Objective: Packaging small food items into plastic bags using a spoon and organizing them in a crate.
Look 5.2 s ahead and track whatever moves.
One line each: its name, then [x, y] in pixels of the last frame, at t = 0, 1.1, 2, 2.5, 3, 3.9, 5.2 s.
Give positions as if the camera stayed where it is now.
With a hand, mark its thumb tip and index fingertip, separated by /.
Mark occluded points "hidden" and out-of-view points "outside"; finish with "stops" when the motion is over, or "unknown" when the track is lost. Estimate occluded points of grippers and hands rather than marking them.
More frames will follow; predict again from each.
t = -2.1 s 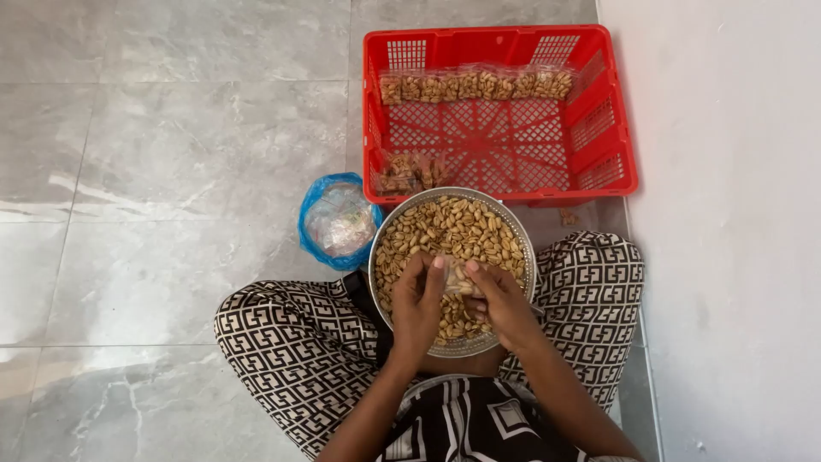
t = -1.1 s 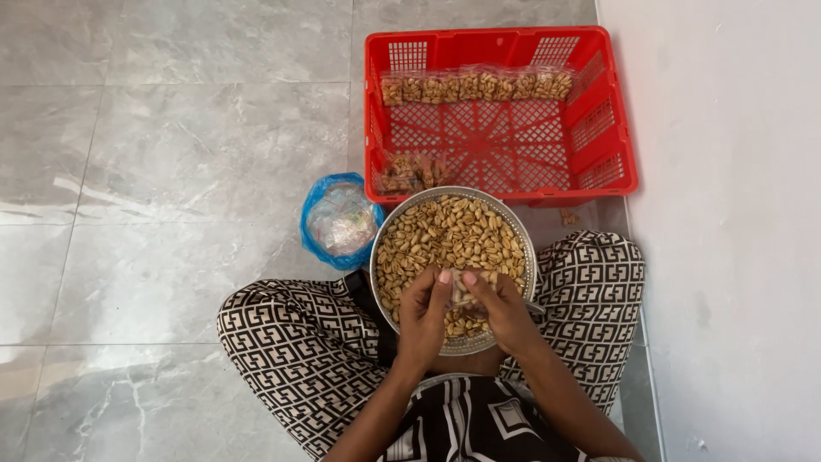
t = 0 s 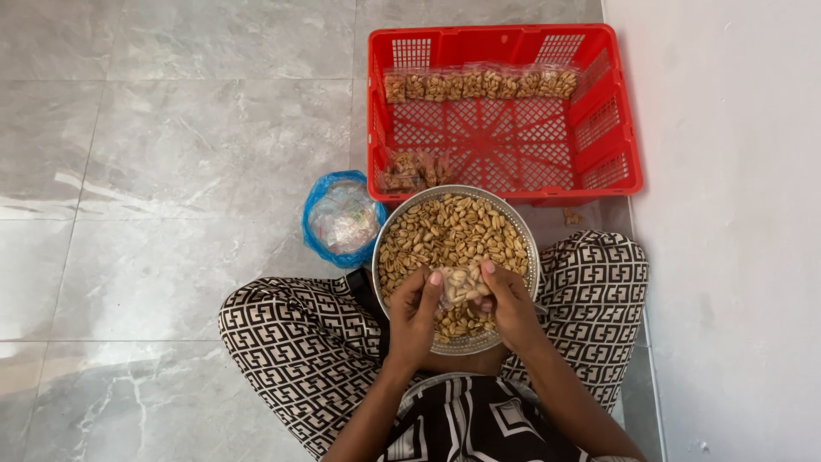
small clear bag of peanuts: [462, 284] [457, 281] [472, 285] [459, 293] [452, 294] [465, 302] [457, 288]
left hand: [436, 273]/[439, 304] [426, 269]/[433, 297] [445, 271]/[458, 295] [438, 269]/[450, 301] [427, 267]/[438, 301] [447, 278]/[459, 308] [437, 270]/[443, 309]
right hand: [487, 264]/[480, 299] [471, 310]/[468, 239] [461, 287]/[449, 301] [469, 275]/[460, 310] [469, 277]/[474, 319] [462, 287]/[463, 323] [477, 263]/[471, 303]

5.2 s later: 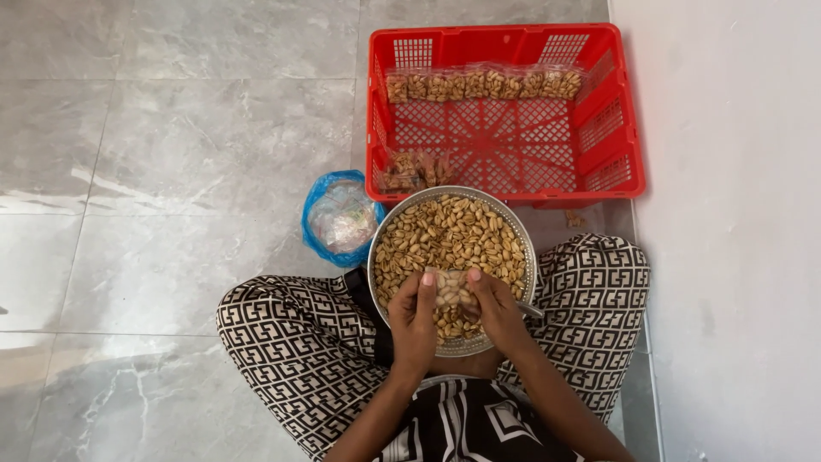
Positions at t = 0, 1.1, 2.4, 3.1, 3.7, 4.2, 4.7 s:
small clear bag of peanuts: [452, 290] [447, 284] [438, 272] [436, 280] [430, 278] [440, 275] [439, 286]
left hand: [430, 271]/[436, 311] [440, 261]/[442, 272] [432, 255]/[430, 248] [427, 256]/[425, 268] [415, 254]/[419, 265] [437, 258]/[434, 253] [434, 260]/[434, 271]
right hand: [473, 265]/[467, 305] [438, 297]/[436, 321] [441, 287]/[433, 267] [423, 299]/[423, 317] [411, 296]/[434, 319] [431, 292]/[430, 258] [427, 276]/[419, 298]

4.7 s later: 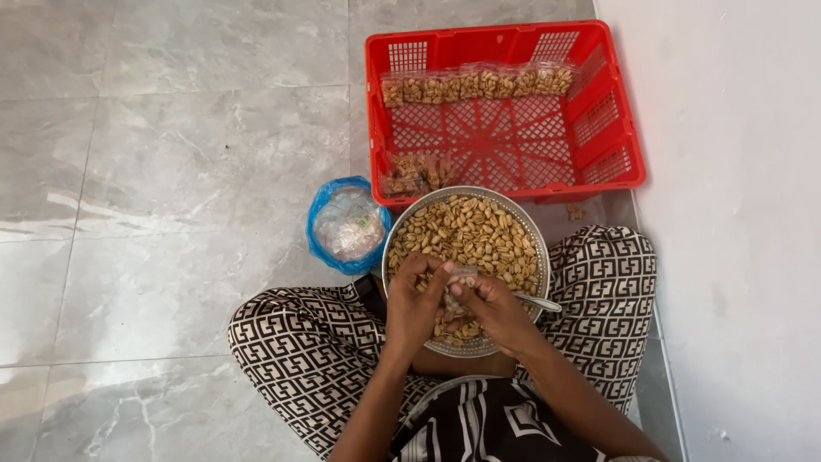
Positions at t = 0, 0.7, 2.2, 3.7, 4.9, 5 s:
small clear bag of peanuts: [458, 289] [454, 289] [447, 281] [442, 155] [415, 90] [414, 90]
left hand: [450, 263]/[450, 274] [443, 262]/[445, 272] [434, 257]/[437, 268] [291, 230]/[302, 228] [292, 231]/[296, 231] [292, 231]/[296, 232]
right hand: [446, 279]/[438, 302] [432, 302]/[461, 319] [430, 302]/[442, 313] [455, 145]/[455, 138] [419, 81]/[418, 85] [418, 81]/[418, 85]

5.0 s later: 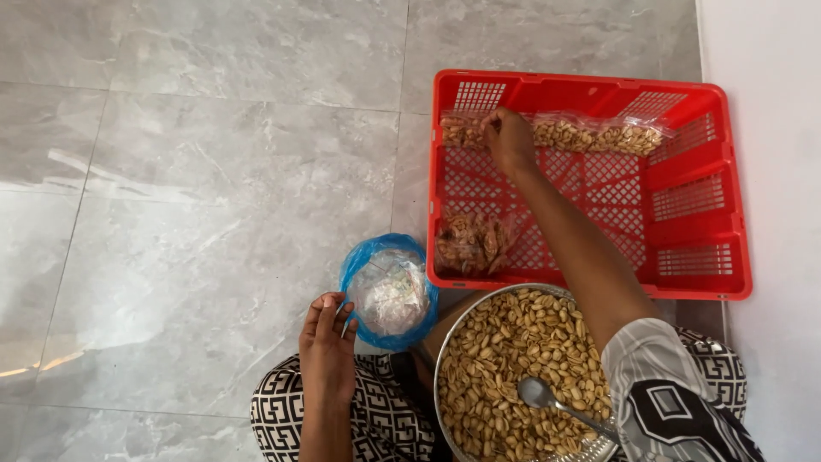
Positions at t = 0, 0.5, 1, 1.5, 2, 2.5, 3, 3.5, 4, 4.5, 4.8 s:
small clear plastic bag: hidden hidden hidden hidden [394, 305] [522, 429] [542, 441] [566, 443] [565, 429] [534, 410] [550, 397]
left hand: [328, 301]/[332, 301] [329, 298]/[334, 297] [371, 298]/[379, 287] [403, 280]/[401, 271] [380, 306]/[385, 299] [506, 427]/[519, 408] [555, 438]/[544, 417] [556, 431]/[569, 420] [535, 408]/[540, 409] [500, 379]/[500, 385] [551, 415]/[553, 378]
right hand: [484, 122]/[482, 128] [497, 134]/[496, 120] [645, 288]/[643, 265] [691, 365]/[689, 339] [642, 390]/[625, 357] [547, 435]/[534, 413] [574, 447]/[558, 431] outside/[555, 448] [561, 456]/[543, 441] [566, 429]/[542, 428] [554, 420]/[533, 422]

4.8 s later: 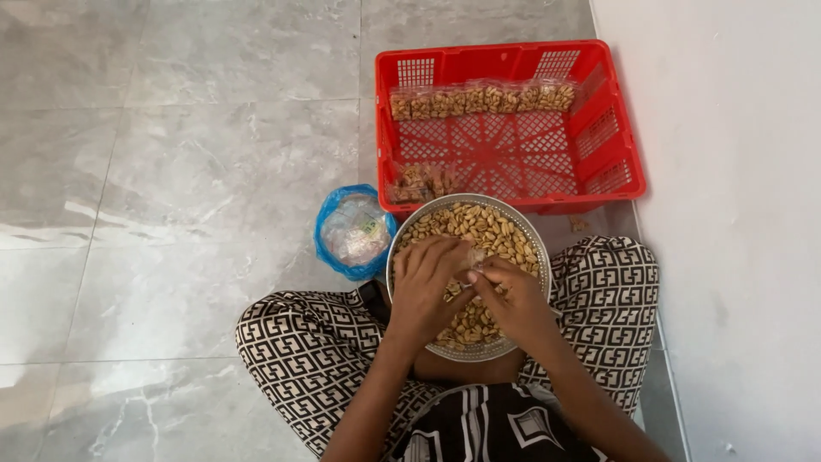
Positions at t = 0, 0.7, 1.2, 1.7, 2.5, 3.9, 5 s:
small clear plastic bag: [470, 261] [448, 264] [439, 265] stops
metal spoon: [483, 299] [483, 299] [504, 300] [492, 281] [500, 250] [488, 241] [520, 245]
left hand: [479, 284]/[469, 243] [461, 273]/[454, 248] [453, 273]/[437, 244] stops
right hand: [468, 269]/[459, 283] [463, 285]/[455, 260] [538, 317]/[538, 307] [509, 277]/[497, 264] [523, 249]/[508, 249] [535, 252]/[513, 247] [555, 243]/[535, 243]

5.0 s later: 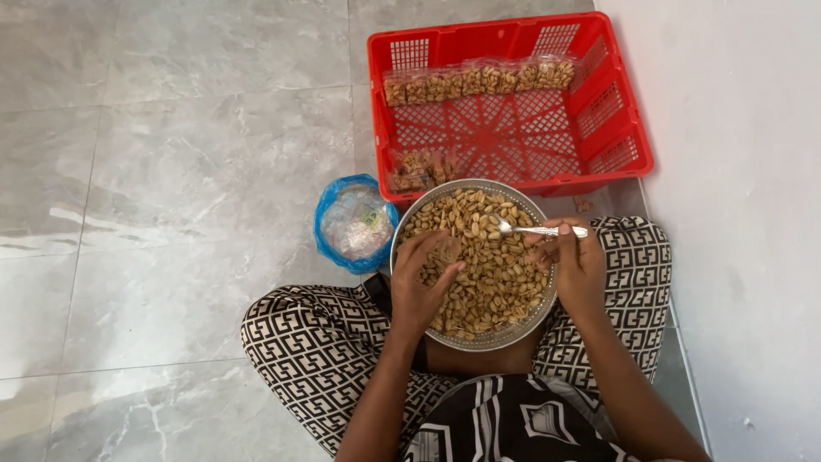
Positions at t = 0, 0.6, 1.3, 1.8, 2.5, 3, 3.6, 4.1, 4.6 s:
small clear plastic bag: [445, 254] [446, 254] [446, 252] [446, 252] [446, 253] [447, 248] [464, 238] [462, 250] [463, 254]
metal spoon: [531, 230] [507, 228] [504, 228] [502, 240] [503, 240] [530, 222] [566, 202] [500, 199] [485, 217]
left hand: [462, 260]/[445, 229] [461, 260]/[445, 233] [461, 261]/[446, 237] [459, 259]/[446, 235] [460, 258]/[445, 233] [459, 253]/[449, 223] [445, 212]/[482, 221] [449, 224]/[482, 237] [450, 227]/[483, 235]
right hand: [567, 226]/[545, 227] [555, 232]/[530, 232] [556, 234]/[530, 232] [528, 245]/[514, 242] [541, 252]/[520, 245] [565, 234]/[552, 230] [554, 206]/[544, 193] [494, 201]/[487, 206] [484, 218]/[483, 217]

